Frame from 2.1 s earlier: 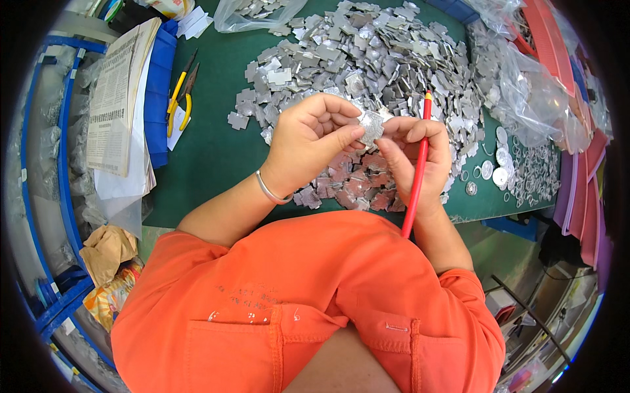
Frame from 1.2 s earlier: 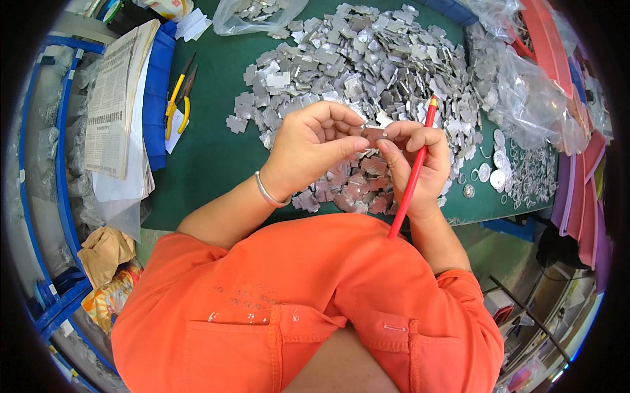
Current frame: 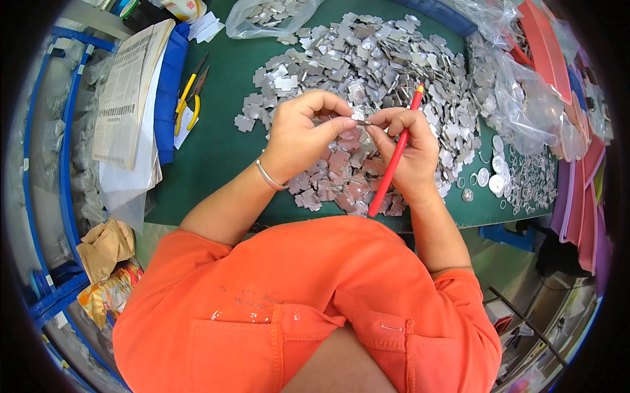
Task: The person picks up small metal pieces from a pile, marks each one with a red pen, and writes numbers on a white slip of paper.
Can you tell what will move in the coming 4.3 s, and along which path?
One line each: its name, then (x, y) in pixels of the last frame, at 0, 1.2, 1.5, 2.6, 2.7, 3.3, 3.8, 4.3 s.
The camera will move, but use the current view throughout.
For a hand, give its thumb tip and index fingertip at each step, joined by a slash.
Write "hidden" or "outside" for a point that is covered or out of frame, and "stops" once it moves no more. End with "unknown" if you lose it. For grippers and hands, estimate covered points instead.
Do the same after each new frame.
red pencil: (397, 153) (527, 119) (430, 141) (414, 161) (411, 162) (536, 112) (399, 159) (412, 182)
small flat metal piece: hidden hidden (362, 94) (372, 130) (372, 130) hidden hidden hidden
small flat metal piece: hidden hidden hidden hidden hidden hidden (367, 137) (368, 150)
left hand: (348, 123)/(347, 114) (357, 97)/(358, 80) (357, 101)/(359, 90) (361, 126)/(361, 119) (359, 123)/(362, 119) (350, 136)/(351, 116) (356, 135)/(352, 117) (354, 157)/(350, 145)
right hand: (371, 131)/(393, 132) (528, 96)/(535, 104) (415, 117)/(429, 118) (389, 129)/(403, 129) (389, 132)/(403, 130) (533, 92)/(539, 103) (372, 145)/(392, 149) (392, 148)/(405, 150)

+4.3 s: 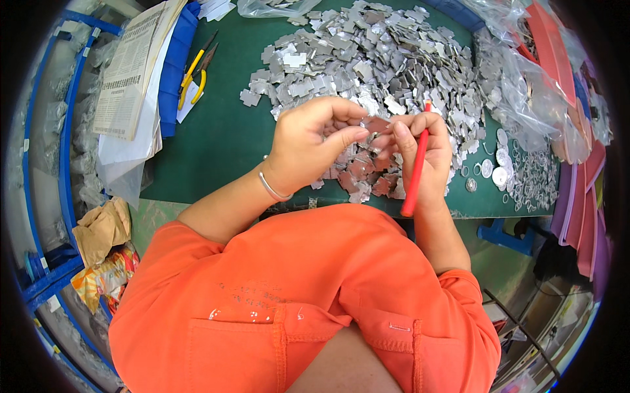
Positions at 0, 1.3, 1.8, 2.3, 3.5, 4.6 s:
red pencil: (418, 161) (419, 148) (424, 152) (525, 113) (422, 145) (454, 82)
left hand: (361, 132)/(357, 119) (378, 123)/(376, 116) (367, 125)/(376, 117) (372, 101)/(374, 84) (374, 113)/(374, 102) (370, 83)/(374, 70)
right hand: (400, 126)/(413, 129) (397, 126)/(414, 138) (397, 123)/(411, 126) (525, 87)/(531, 98) (403, 117)/(423, 123) (438, 58)/(449, 64)

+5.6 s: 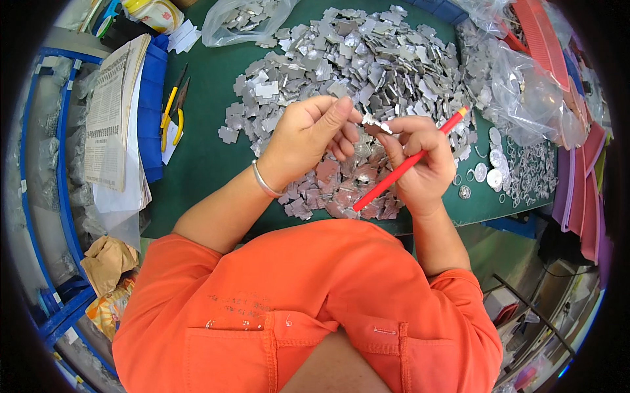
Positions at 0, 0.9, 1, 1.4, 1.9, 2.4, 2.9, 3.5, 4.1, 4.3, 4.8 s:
red pencil: (411, 160) (420, 162) (420, 163) (534, 105) (406, 146) (416, 156) (411, 158) (521, 116) (416, 84) (392, 90) (413, 105)
small flat metal piece: (376, 125) (370, 139) (371, 140) hidden hidden hidden hidden hidden hidden hidden hidden
small flat metal piece: hidden hidden hidden hidden (368, 122) (370, 126) (376, 138) hidden hidden hidden hidden
left hand: (354, 113)/(360, 122) (347, 136)/(357, 130) (347, 137)/(357, 133) (335, 94)/(336, 83) (359, 120)/(354, 110) (355, 133)/(354, 118) (360, 158)/(366, 154) (244, 130)/(243, 122) (178, 151)/(179, 148) (179, 144)/(180, 141) (191, 137)/(192, 134)
right hand: (381, 140)/(408, 147) (391, 136)/(412, 136) (391, 136)/(412, 136) (533, 89)/(538, 99) (377, 131)/(400, 137) (397, 126)/(412, 133) (382, 142)/(401, 150) (520, 100)/(523, 109) (385, 55)/(398, 52) (356, 63)/(368, 59) (372, 78)/(378, 77)

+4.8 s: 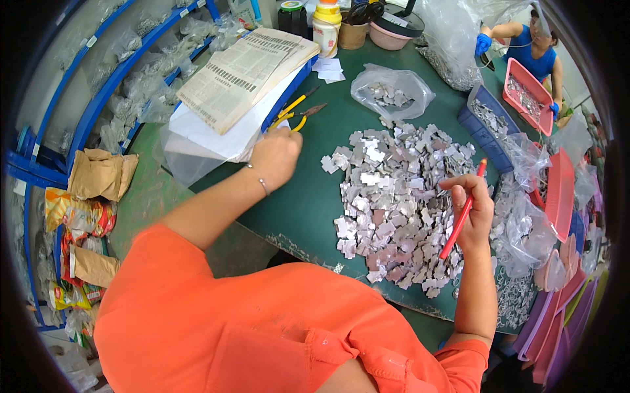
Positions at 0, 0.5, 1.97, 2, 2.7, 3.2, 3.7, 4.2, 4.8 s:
red pencil: (465, 209) (455, 265) (452, 275) (452, 276) (454, 274) (457, 270) (456, 266) stops
left hand: (293, 144)/(295, 142) (340, 72)/(338, 69) (326, 68)/(323, 67) (327, 67)/(324, 67) (329, 64)/(324, 62) (326, 63)/(322, 61) (329, 65)/(326, 64) (341, 66)/(331, 64) (334, 79)/(332, 68)
right hand: (452, 185)/(453, 185) (445, 244)/(442, 241) (450, 253)/(443, 254) (450, 253)/(443, 254) (451, 252)/(445, 253) (453, 246)/(447, 247) stops

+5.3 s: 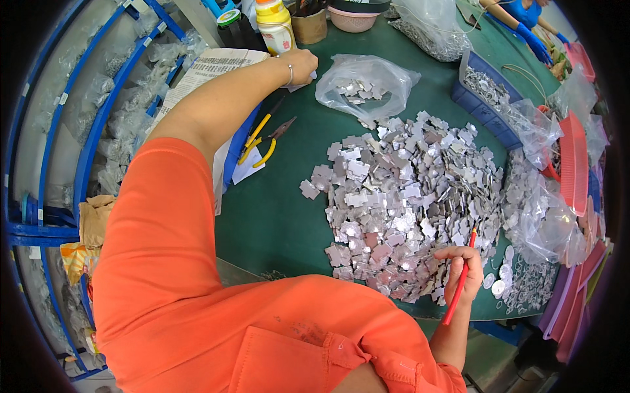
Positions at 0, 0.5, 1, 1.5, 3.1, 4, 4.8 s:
red pencil: (462, 278) (460, 280) (458, 278) (325, 242) (336, 259) (339, 259) (307, 242)
white paper slip numbered 110: hidden hidden (304, 59) (291, 249) hidden hidden (288, 235)
left hand: (308, 79)/(302, 73) (306, 77)/(305, 72) (299, 51)/(309, 40) (291, 238)/(295, 201) unknown
right hand: (457, 256)/(451, 255) (456, 257)/(450, 255) (449, 253)/(445, 252) (305, 237)/(318, 229) (302, 239)/(312, 246) (304, 239)/(315, 245) (300, 231)/(295, 221)

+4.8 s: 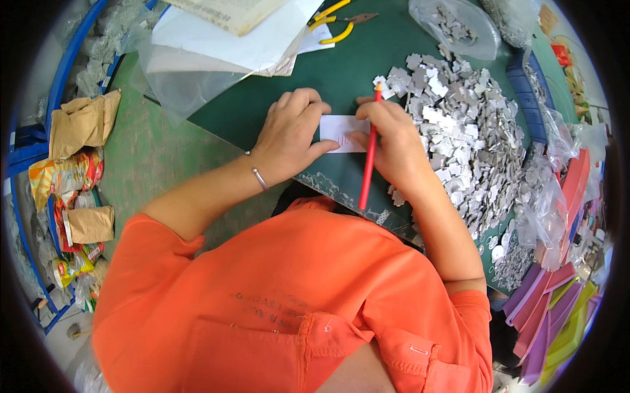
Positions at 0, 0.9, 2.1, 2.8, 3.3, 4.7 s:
red pencil: (371, 146) (439, 167) (461, 171) (464, 175) (470, 165) (517, 190)
white paper slip numbered 110: (345, 134) (426, 137) (442, 146) (442, 140) (451, 133) (497, 112)
blank white paper slip: hidden hidden hidden (417, 140) (417, 130) (356, 47)
left hand: (329, 143)/(326, 109) (429, 137)/(438, 132) (443, 120)/(447, 133) (434, 116)/(437, 124) (431, 132)/(434, 115) (485, 103)/(471, 103)
right hand: (362, 132)/(365, 118) (443, 152)/(451, 152) (459, 148)/(476, 158) (467, 145)/(479, 157) (473, 134)/(483, 149) (525, 153)/(530, 169)

